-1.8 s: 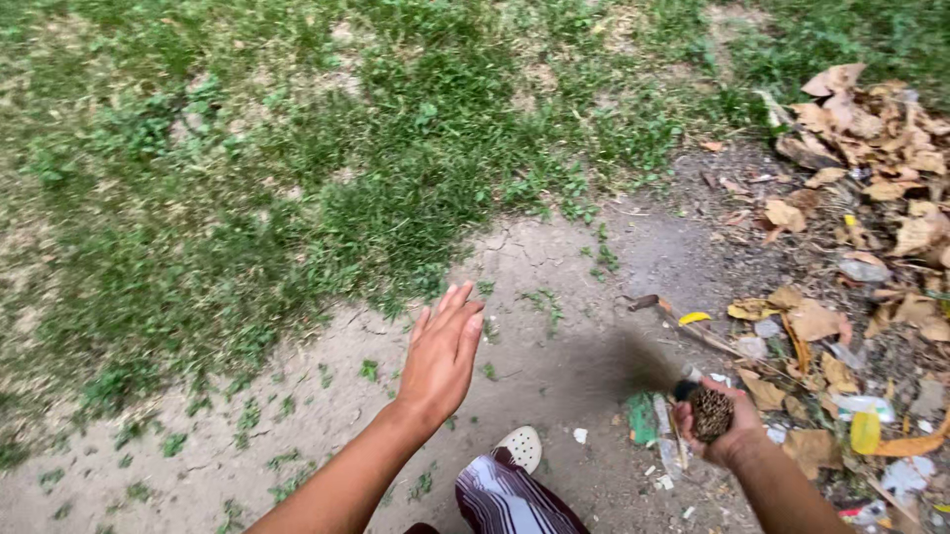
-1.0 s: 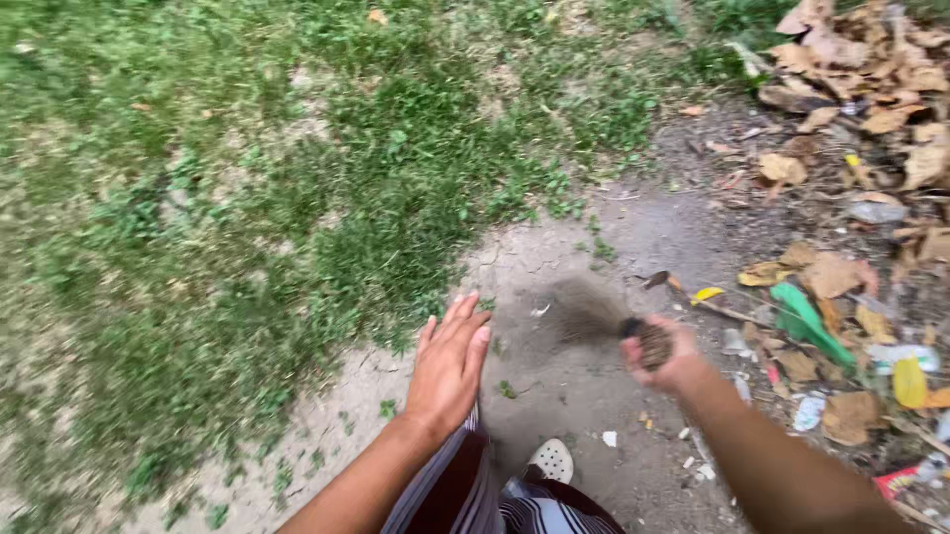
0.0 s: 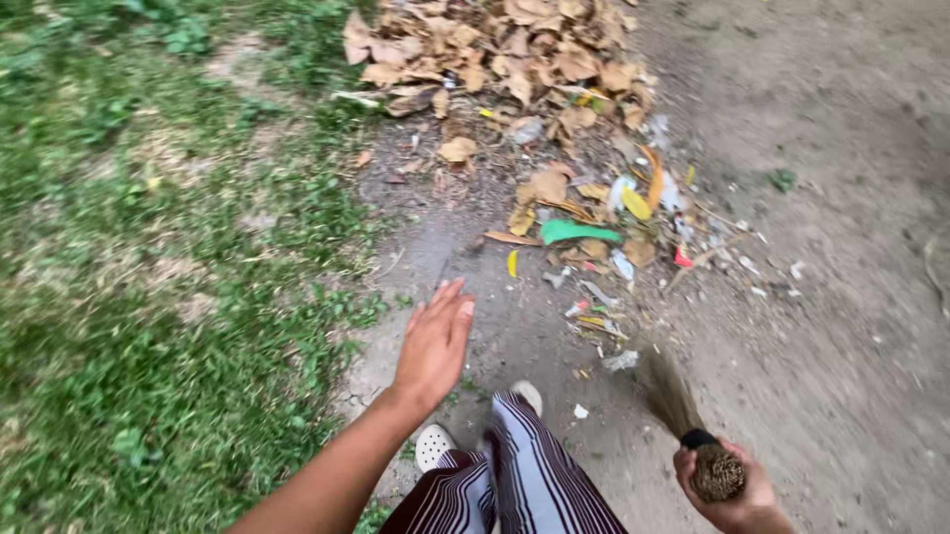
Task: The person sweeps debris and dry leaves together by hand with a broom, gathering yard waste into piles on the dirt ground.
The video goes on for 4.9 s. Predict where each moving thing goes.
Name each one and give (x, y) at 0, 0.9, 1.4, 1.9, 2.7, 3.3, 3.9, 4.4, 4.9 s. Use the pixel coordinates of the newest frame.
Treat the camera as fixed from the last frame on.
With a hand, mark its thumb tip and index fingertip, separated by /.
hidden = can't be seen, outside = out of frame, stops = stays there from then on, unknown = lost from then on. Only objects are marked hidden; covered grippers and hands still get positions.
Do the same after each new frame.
brown stick hand broom: (690, 430) (611, 178) (587, 29) (647, 195) outside (515, 17) (476, 316) (410, 172) (471, 183)
green plastic wrapper: (576, 233) (567, 204) (522, 34) (455, 71) stops
red snack wrapper: (683, 258) (683, 258) (676, 190) (665, 200) stops
left hand: (466, 308)/(470, 298) (431, 182)/(430, 187) (491, 112)/(487, 119) (498, 54)/(499, 66) outside outside/(476, 6) (433, 83)/(450, 93) (418, 42)/(436, 62) outside/(411, 18)
right hand: (720, 443)/(686, 448) (644, 152)/(631, 154) (620, 34)/(595, 54) (668, 198)/(648, 201) outside (529, 26)/(512, 56) (483, 329)/(467, 326) (418, 191)/(398, 194) (478, 181)/(468, 181)

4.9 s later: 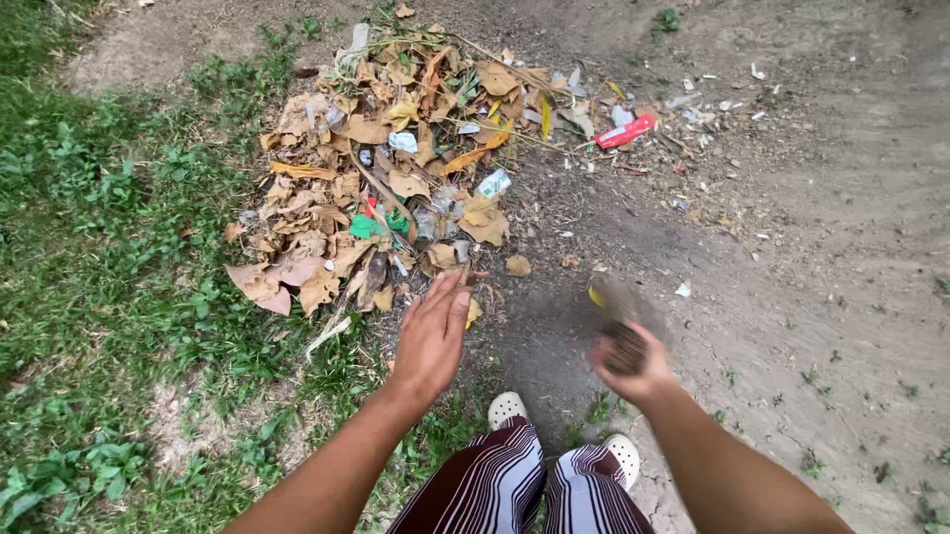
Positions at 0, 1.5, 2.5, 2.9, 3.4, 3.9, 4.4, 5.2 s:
brown stick hand broom: (623, 329) (838, 374) (833, 307) (888, 256) (797, 165) (829, 159) (845, 128) (808, 54)
red snack wrapper: (625, 132) (625, 132) (625, 132) (625, 132) (625, 132) (625, 132) (625, 132) (547, 81)
left hand: (463, 294)/(465, 285) (677, 248)/(660, 245) (824, 210)/(788, 205) (833, 174)/(804, 168) (767, 78)/(746, 81) (730, 40)/(710, 48) (735, 27)/(715, 36) (810, 13)/(779, 26)
right hand: (630, 322)/(615, 330) (855, 367)/(826, 372) (831, 305)/(811, 311) outside/(908, 299) (799, 158)/(782, 169) (855, 159)/(824, 174) (936, 131)/(883, 159) (871, 53)/(853, 84)

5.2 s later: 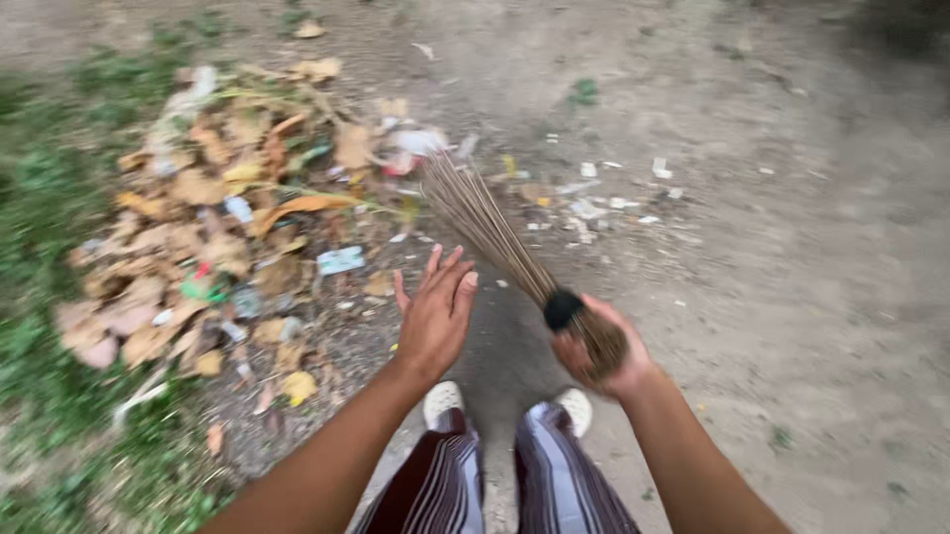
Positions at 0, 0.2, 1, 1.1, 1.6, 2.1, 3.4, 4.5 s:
brown stick hand broom: (531, 279) (698, 393) (788, 358) (762, 338) (721, 231) (570, 149) (802, 204) (783, 112)
red snack wrapper: (404, 160) (432, 155) (419, 163) stops
left hand: (472, 279)/(469, 266) (551, 271)/(546, 259) (635, 263)/(619, 250) (616, 258)/(603, 246) (584, 146)/(574, 148) (531, 79)/(524, 84) (607, 59)/(593, 67) (859, 42)/(824, 49)
right hand: (590, 297)/(565, 327) (739, 422)/(715, 430) (809, 365)/(774, 371) (783, 323)/(760, 329) (782, 248)/(739, 269) (585, 147)/(576, 163) (821, 198)/(798, 203) (809, 98)/(789, 128)

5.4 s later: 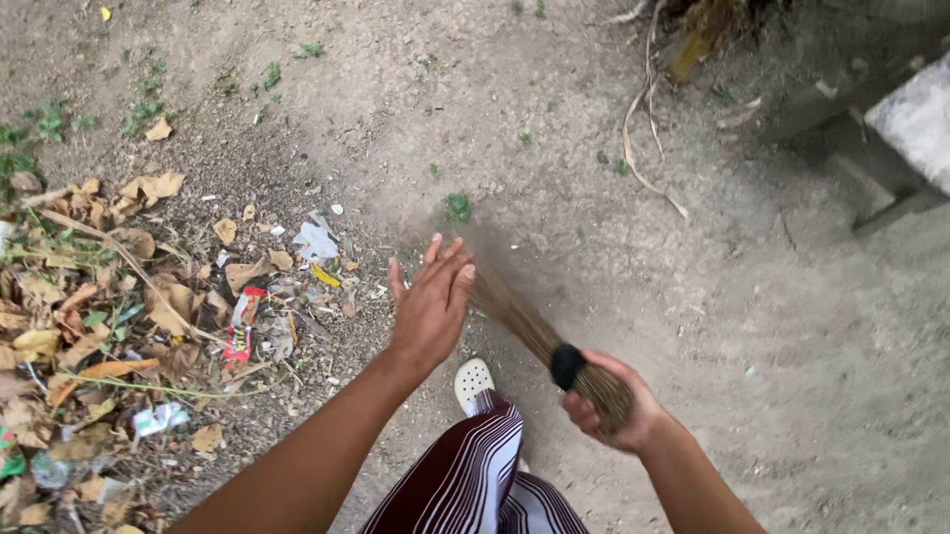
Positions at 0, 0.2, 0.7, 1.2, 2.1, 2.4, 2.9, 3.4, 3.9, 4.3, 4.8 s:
brown stick hand broom: (546, 344) (589, 335) (379, 291) (744, 294) (786, 209) (623, 197) (751, 135) (561, 69) (591, 49) outside (464, 18)
left hand: (468, 269)/(470, 256) (418, 265)/(421, 255) (324, 310)/(327, 298) (473, 255)/(462, 245) (624, 206)/(604, 199) (635, 177)/(614, 170) (569, 95)/(555, 97) (494, 22)/(485, 39) (464, 14)/(455, 32) outside (455, 70)/(436, 97)
right hand: (588, 348)/(572, 378) (601, 338)/(584, 353) (416, 279)/(416, 301) (759, 280)/(735, 287) (793, 192)/(782, 196) (659, 183)/(646, 215) (759, 122)/(739, 133) (602, 53)/(599, 78) (599, 28)/(581, 42) outside outside/(470, 24)

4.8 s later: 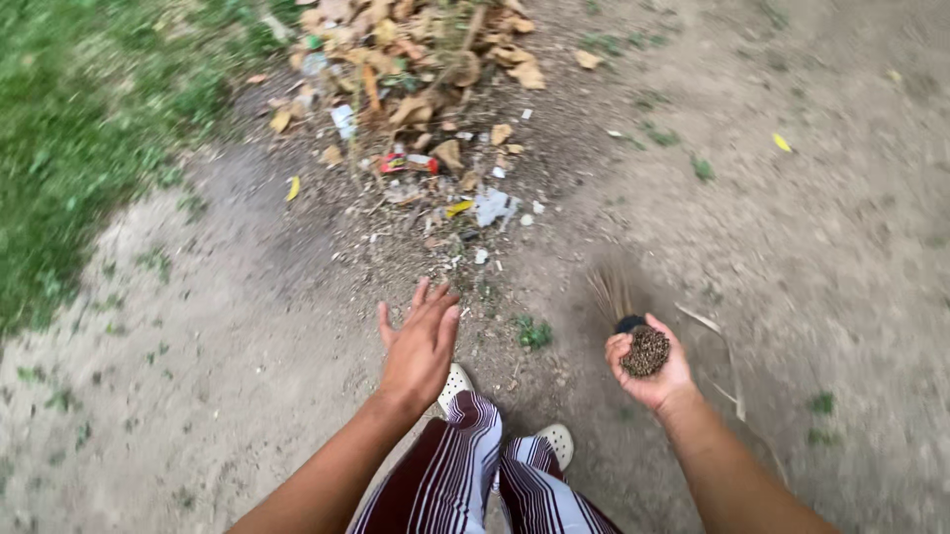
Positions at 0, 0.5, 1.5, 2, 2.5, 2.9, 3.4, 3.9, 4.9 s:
brown stick hand broom: (629, 323) (419, 365) (402, 277) (429, 157) (435, 113) (483, 145) (443, 63) (424, 10) (369, 156)
red snack wrapper: (408, 163) (408, 163) (408, 163) (366, 57) (333, 146) (309, 140) stops
left hand: (455, 312)/(456, 297) (342, 287)/(351, 276) (212, 319)/(220, 312) (273, 280)/(278, 280) (303, 195)/(305, 198) (313, 177)/(316, 180) (309, 194)/(310, 196) (298, 193)/(303, 198) (244, 328)/(253, 329)
right hand: (650, 316)/(624, 331) (407, 343)/(405, 373) (409, 259)/(419, 269) (444, 174)/(457, 190) (446, 95)/(457, 116) (505, 131)/(519, 155) (449, 44)/(461, 60) outside/(445, 17) (375, 133)/(371, 147)

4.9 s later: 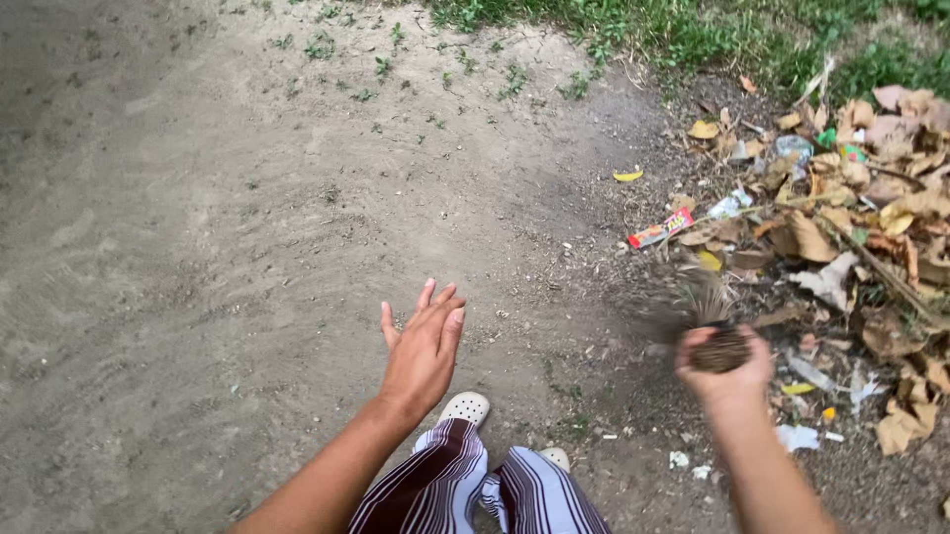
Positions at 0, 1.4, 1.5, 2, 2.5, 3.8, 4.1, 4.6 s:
brown stick hand broom: (704, 323) (796, 395) (818, 413) (809, 519) outside outside outside outside
left hand: (458, 313)/(463, 304) (574, 299)/(578, 290) (597, 308)/(598, 301) (691, 354)/(689, 340) (769, 400)/(761, 387) outside/(925, 480) outside outside
right hand: (738, 325)/(717, 325) (836, 403)/(801, 414) (849, 434)/(815, 440) (850, 527)/outside outside outside outside outside

